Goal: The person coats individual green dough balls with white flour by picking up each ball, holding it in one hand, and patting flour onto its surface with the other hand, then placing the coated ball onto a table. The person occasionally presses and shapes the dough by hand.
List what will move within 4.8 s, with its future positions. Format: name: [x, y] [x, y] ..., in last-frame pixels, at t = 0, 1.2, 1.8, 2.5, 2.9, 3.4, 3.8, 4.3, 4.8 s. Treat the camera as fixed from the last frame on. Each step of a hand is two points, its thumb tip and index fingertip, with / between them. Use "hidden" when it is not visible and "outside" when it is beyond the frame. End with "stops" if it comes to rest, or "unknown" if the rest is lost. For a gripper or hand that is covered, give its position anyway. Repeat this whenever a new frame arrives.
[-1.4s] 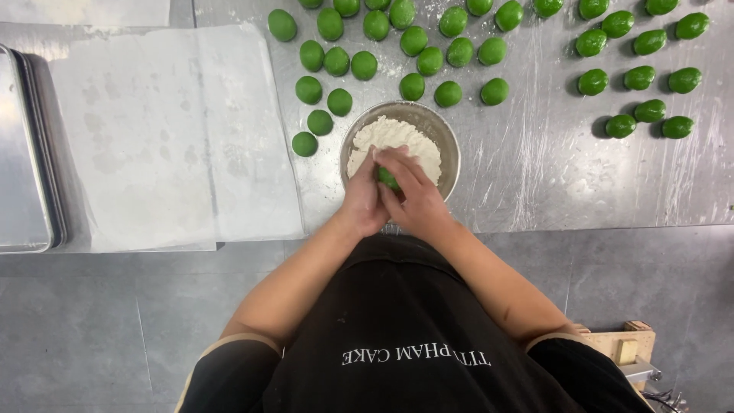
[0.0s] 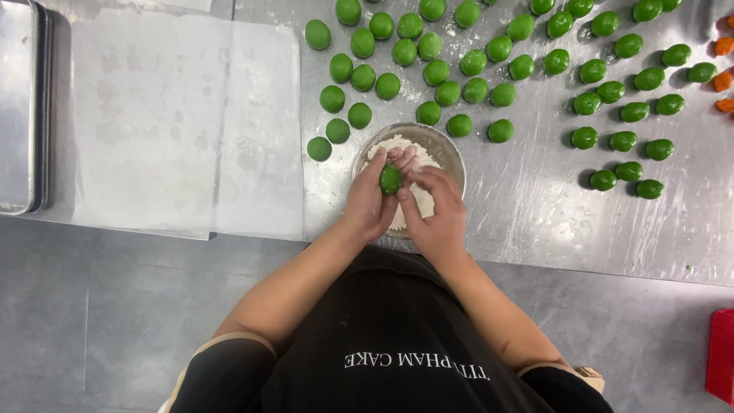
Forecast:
green dough ball: [390, 178] [407, 208] [440, 192] [386, 171] [385, 178] [374, 163] [398, 165] [443, 171] [460, 165]
left hand: [379, 152]/[397, 154] [383, 184]/[411, 173] [396, 183]/[421, 159] [359, 161]/[386, 144] [365, 170]/[389, 154] [358, 158]/[376, 138] [376, 167]/[391, 147] [409, 167]/[426, 170] [439, 172]/[439, 173]
right hand: [402, 193]/[411, 176] [408, 203]/[400, 171] [444, 183]/[448, 143] [408, 183]/[413, 138] [414, 150]/[406, 121] [398, 152]/[389, 125] [412, 158]/[402, 135] [421, 189]/[441, 149] [463, 175]/[446, 150]

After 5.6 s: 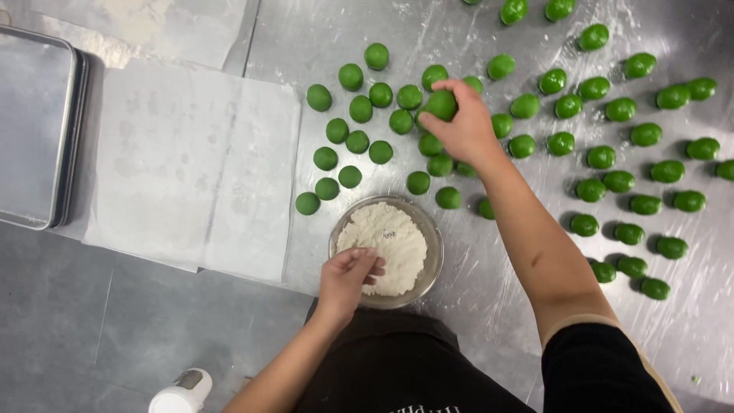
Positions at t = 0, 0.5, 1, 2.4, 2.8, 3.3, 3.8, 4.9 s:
green dough ball: [439, 107] [404, 41] [404, 41] hidden hidden hidden hidden hidden
green dough ball: hidden hidden [416, 14] [369, 249] [384, 263] [378, 247] [365, 256] [374, 268]
left hand: [371, 254]/[377, 257] [340, 275]/[344, 272] [346, 252]/[357, 245] [368, 257]/[371, 231] [370, 250]/[377, 239] [373, 258]/[370, 231] [376, 271]/[361, 239] [391, 276]/[373, 261]

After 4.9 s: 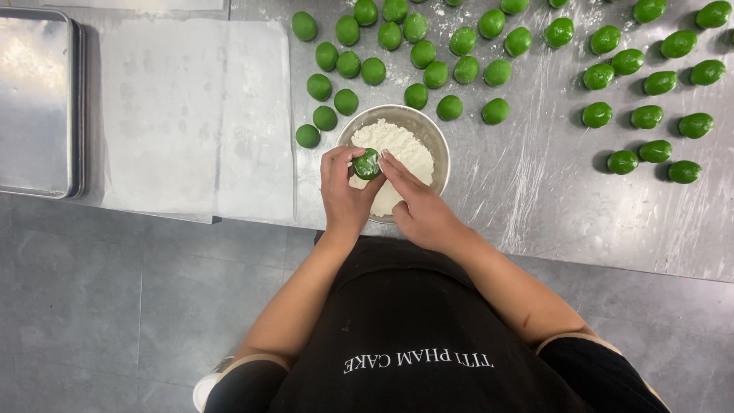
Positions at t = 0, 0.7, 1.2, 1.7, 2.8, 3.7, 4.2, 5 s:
green dough ball: [366, 163] [357, 163] [370, 175] [378, 167] [361, 171] [374, 157] [381, 165] [376, 166]
left hand: [386, 174]/[362, 151] [339, 159]/[356, 145] [368, 172]/[365, 149] [357, 158]/[381, 155] [341, 151]/[363, 143] [388, 169]/[369, 130] [399, 183]/[379, 135] [353, 150]/[377, 132]
right hand: [401, 205]/[385, 153] [401, 207]/[376, 190] [402, 192]/[371, 168] [380, 187]/[382, 147] [390, 154]/[381, 147] [403, 170]/[392, 145] [408, 147]/[384, 143] [380, 170]/[386, 134]

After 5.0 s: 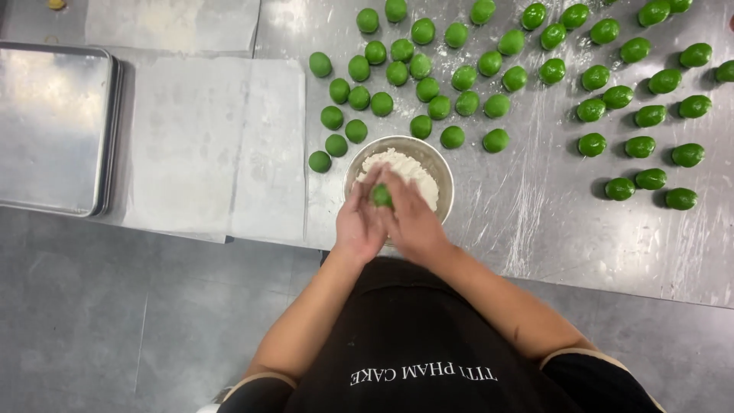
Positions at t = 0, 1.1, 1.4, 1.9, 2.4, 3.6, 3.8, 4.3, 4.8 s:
green dough ball: [381, 195] [370, 187] [372, 190] hidden hidden [299, 40] [328, 30] [329, 60] [329, 60]
green dough ball: [532, 16] [532, 16] [532, 16] [532, 16] [532, 16] [532, 16] [532, 16] [532, 16] [519, 60]
left hand: [360, 181]/[383, 165] [354, 174]/[368, 168] [352, 180]/[370, 167] [369, 171]/[408, 150] [352, 166]/[370, 144] [311, 49]/[295, 23] [336, 35]/[323, 8] [365, 179]/[369, 170] [377, 194]/[378, 188]
right hand: [385, 198]/[391, 166] [381, 212]/[378, 191] [375, 209]/[374, 184] [355, 188]/[353, 155] [350, 223]/[339, 192] [452, 207]/[457, 197] [441, 222]/[449, 216] [490, 108]/[499, 96] [518, 77]/[515, 59]

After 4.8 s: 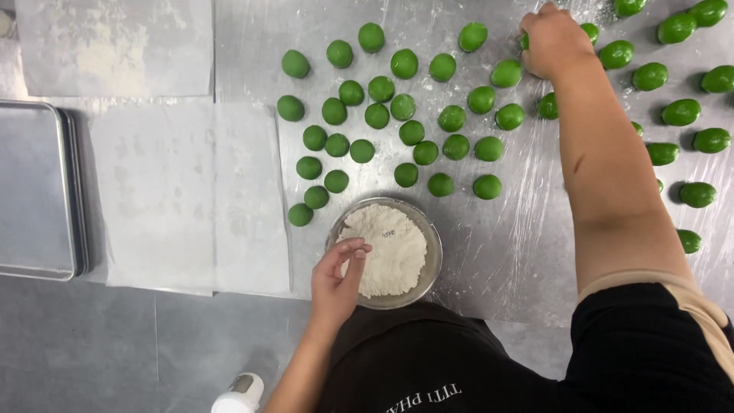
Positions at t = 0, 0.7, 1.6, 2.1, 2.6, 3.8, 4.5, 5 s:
green dough ball: [529, 40] [358, 255] [369, 260] [364, 241] [376, 252] [364, 244] [377, 268] [371, 259]
left hand: [362, 254]/[363, 244] [345, 241]/[363, 228] [357, 244]/[375, 228] [358, 240]/[359, 216] [387, 258]/[366, 226] [365, 244]/[356, 218] [372, 249]/[382, 225] [359, 249]/[365, 225]
right hand: [527, 57]/[525, 29] [403, 292]/[402, 260] [377, 293]/[383, 252] [380, 294]/[381, 280] [410, 260]/[399, 232] [397, 268]/[393, 238] [381, 279]/[373, 264] [384, 279]/[388, 260]

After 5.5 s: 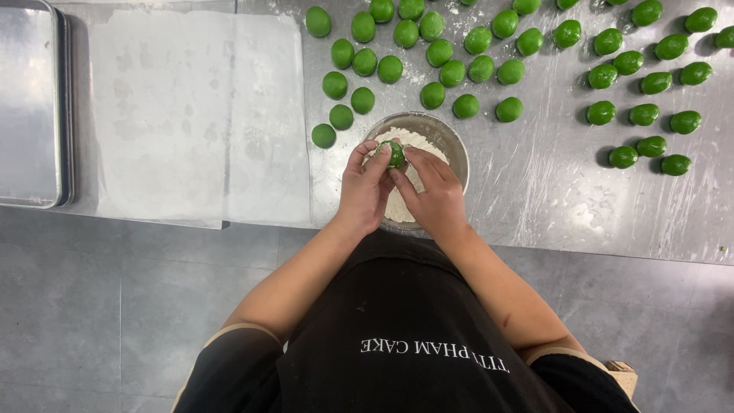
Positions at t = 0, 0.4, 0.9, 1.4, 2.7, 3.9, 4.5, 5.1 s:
green dough ball: [392, 154] [391, 165] [390, 164] [379, 161] [394, 134] [426, 152] [426, 162] [420, 171]
left hand: [382, 150]/[382, 140] [373, 144]/[398, 137] [370, 142]/[389, 132] [363, 134]/[383, 120] [374, 125]/[383, 110] [399, 154]/[416, 124] [404, 153]/[421, 134] [408, 168]/[432, 153]
right hand: [396, 173]/[406, 153] [387, 177]/[401, 141] [408, 158]/[414, 135] [393, 171]/[392, 140] [378, 151]/[381, 116] [432, 146]/[425, 117] [448, 153]/[433, 131] [425, 150]/[423, 124]

